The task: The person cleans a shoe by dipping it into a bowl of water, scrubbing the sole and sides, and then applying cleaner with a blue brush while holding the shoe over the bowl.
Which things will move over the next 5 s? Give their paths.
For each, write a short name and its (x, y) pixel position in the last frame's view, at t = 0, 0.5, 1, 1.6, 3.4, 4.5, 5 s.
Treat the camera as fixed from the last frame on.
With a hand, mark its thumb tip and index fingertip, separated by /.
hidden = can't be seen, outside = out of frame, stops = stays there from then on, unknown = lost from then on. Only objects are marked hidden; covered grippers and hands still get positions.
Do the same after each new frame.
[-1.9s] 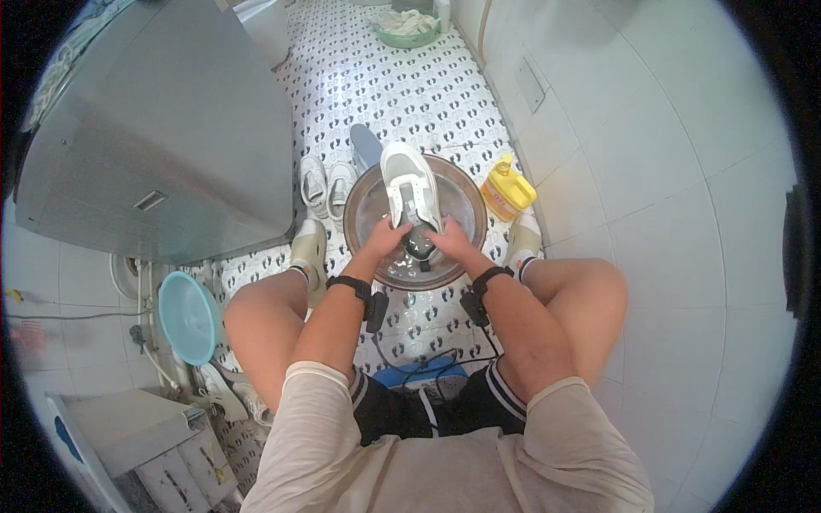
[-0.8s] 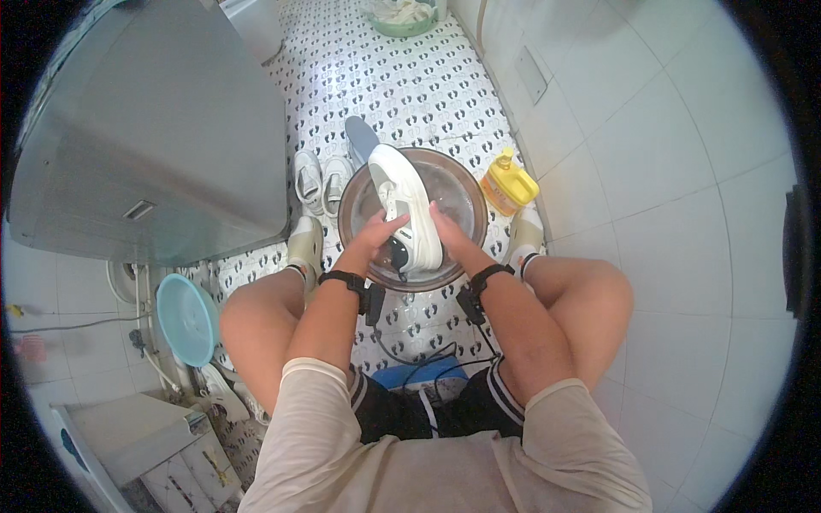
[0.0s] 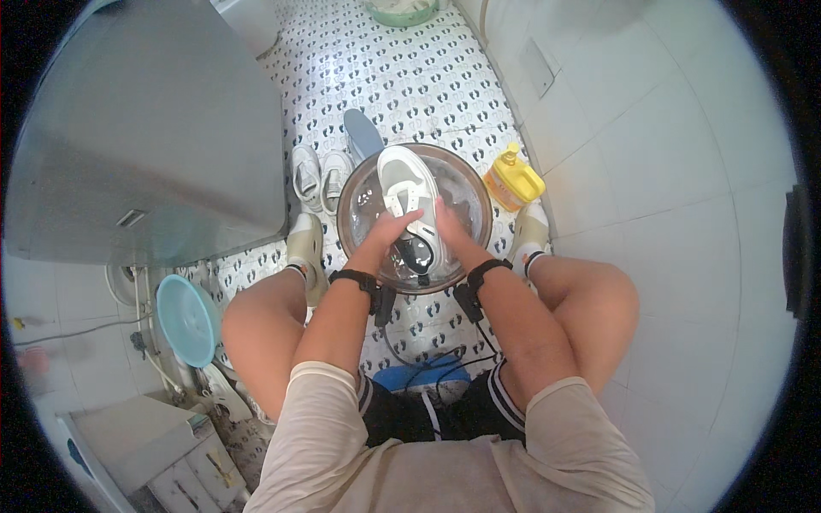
left hand: (421, 210)/(417, 207) (429, 212)/(422, 210) (419, 213)/(410, 208) (419, 217)/(409, 204) (398, 197)/(386, 199) (398, 202)/(390, 196) (402, 208)/(399, 210)
right hand: (437, 195)/(434, 208) (440, 191)/(435, 197) (423, 200)/(434, 199) (412, 169)/(426, 164) (411, 200)/(434, 202) (419, 198)/(425, 208) (420, 204)/(429, 216)

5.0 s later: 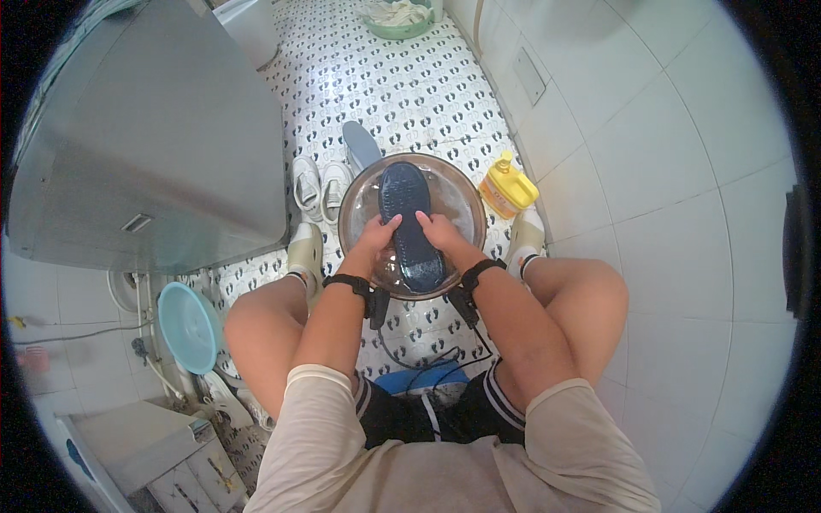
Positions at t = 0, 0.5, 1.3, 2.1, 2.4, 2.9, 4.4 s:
white and grey sneaker with dark sole: (410, 224) (408, 224) (405, 207) (393, 208) (394, 209) (410, 209) (406, 218)
left hand: (400, 216)/(397, 218) (396, 212)/(395, 215) (391, 199)/(393, 196) (376, 203)/(381, 212) (376, 204)/(386, 217) (374, 197)/(398, 214) (394, 221)/(381, 223)
right hand: (418, 212)/(427, 224) (416, 210)/(420, 222) (407, 221)/(410, 201) (388, 233)/(391, 216) (390, 232)/(392, 215) (415, 210)/(416, 220) (423, 198)/(423, 208)

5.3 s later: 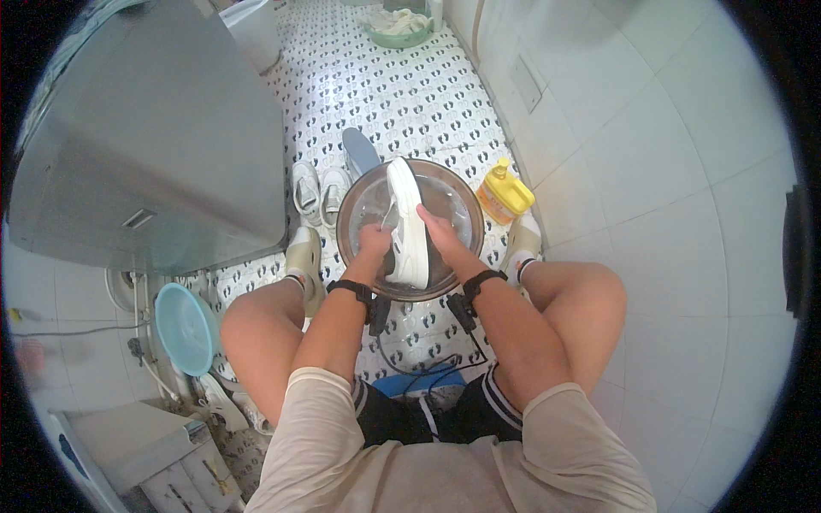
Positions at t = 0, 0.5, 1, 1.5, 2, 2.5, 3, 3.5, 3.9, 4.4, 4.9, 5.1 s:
left hand: (388, 226)/(385, 227) (389, 224)/(381, 229) (390, 228)/(377, 232) (394, 227)/(390, 228) (392, 228)/(391, 224) (399, 217)/(398, 222) (394, 223)/(394, 224) (397, 224)/(396, 229) (393, 225)/(392, 230) (392, 222)/(394, 225) (404, 219)/(397, 224) (389, 209)/(382, 211)
right hand: (418, 208)/(415, 214) (409, 222)/(430, 218) (406, 238)/(430, 227) (411, 223)/(436, 213) (407, 227)/(436, 208) (404, 227)/(428, 209) (404, 226)/(428, 210) (405, 226)/(428, 208) (405, 226)/(430, 208) (415, 220)/(444, 206) (406, 229)/(434, 211) (405, 228)/(419, 215)

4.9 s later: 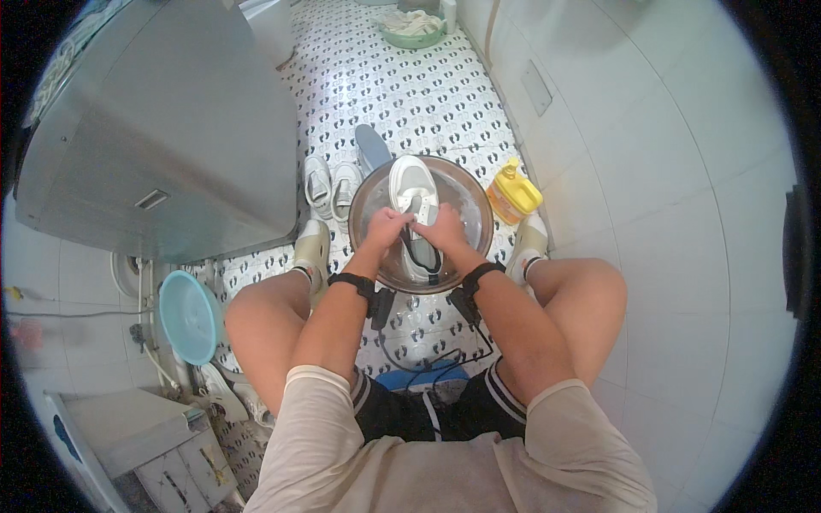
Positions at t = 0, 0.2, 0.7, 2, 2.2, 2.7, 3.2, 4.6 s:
left hand: (412, 214)/(405, 219) (398, 204)/(390, 207) (418, 206)/(406, 206) (413, 201)/(408, 209) stops
right hand: (414, 225)/(442, 208) (413, 223)/(427, 212) (442, 214)/(439, 206) (424, 222)/(422, 222) (426, 221)/(433, 223) stops

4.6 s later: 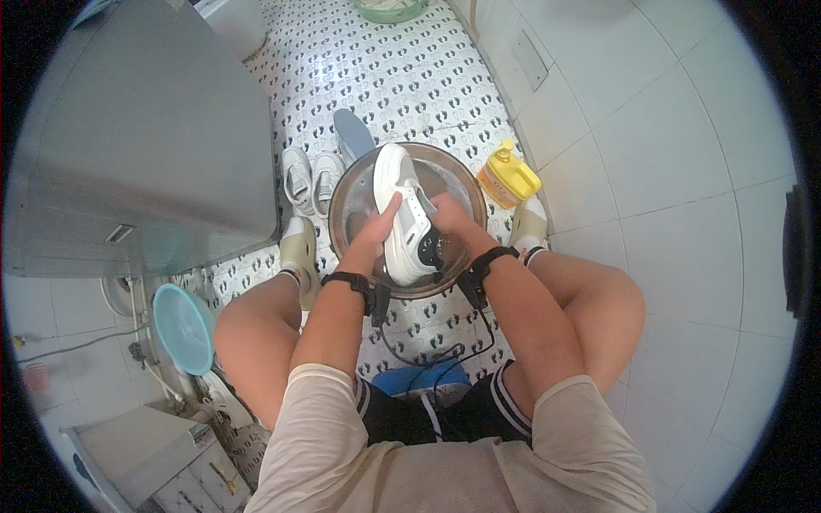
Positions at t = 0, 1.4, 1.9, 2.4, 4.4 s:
left hand: (397, 194)/(400, 202) (402, 196)/(402, 205) (398, 195)/(399, 203) (397, 195)/(397, 204) (388, 201)/(371, 192)

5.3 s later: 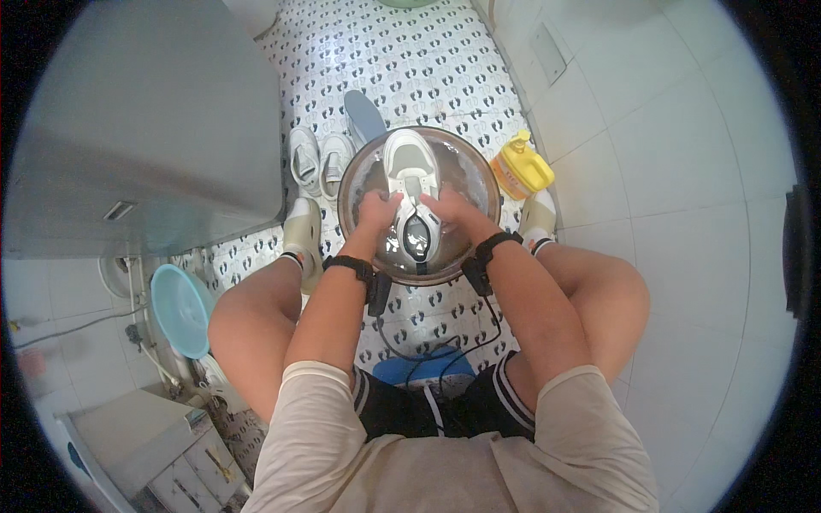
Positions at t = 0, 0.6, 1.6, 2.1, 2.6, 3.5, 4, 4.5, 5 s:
white and grey sneaker with dark sole: (413, 198) (411, 201) (411, 190) (408, 166) (405, 144) (401, 149) (408, 143) (399, 149) (408, 167)
left hand: (400, 195)/(385, 197) (402, 197)/(383, 203) (397, 188)/(393, 190) (400, 166)/(397, 160) (409, 154)/(399, 134) (391, 168)/(383, 126) (394, 163)/(388, 131) (391, 146)/(390, 140) (395, 156)/(391, 161)
right hand: (420, 197)/(437, 194) (415, 203)/(435, 201) (418, 194)/(429, 195) (418, 169)/(433, 163) (421, 152)/(439, 130) (418, 171)/(433, 123) (428, 155)/(437, 127) (416, 150)/(423, 143) (422, 160)/(433, 154)

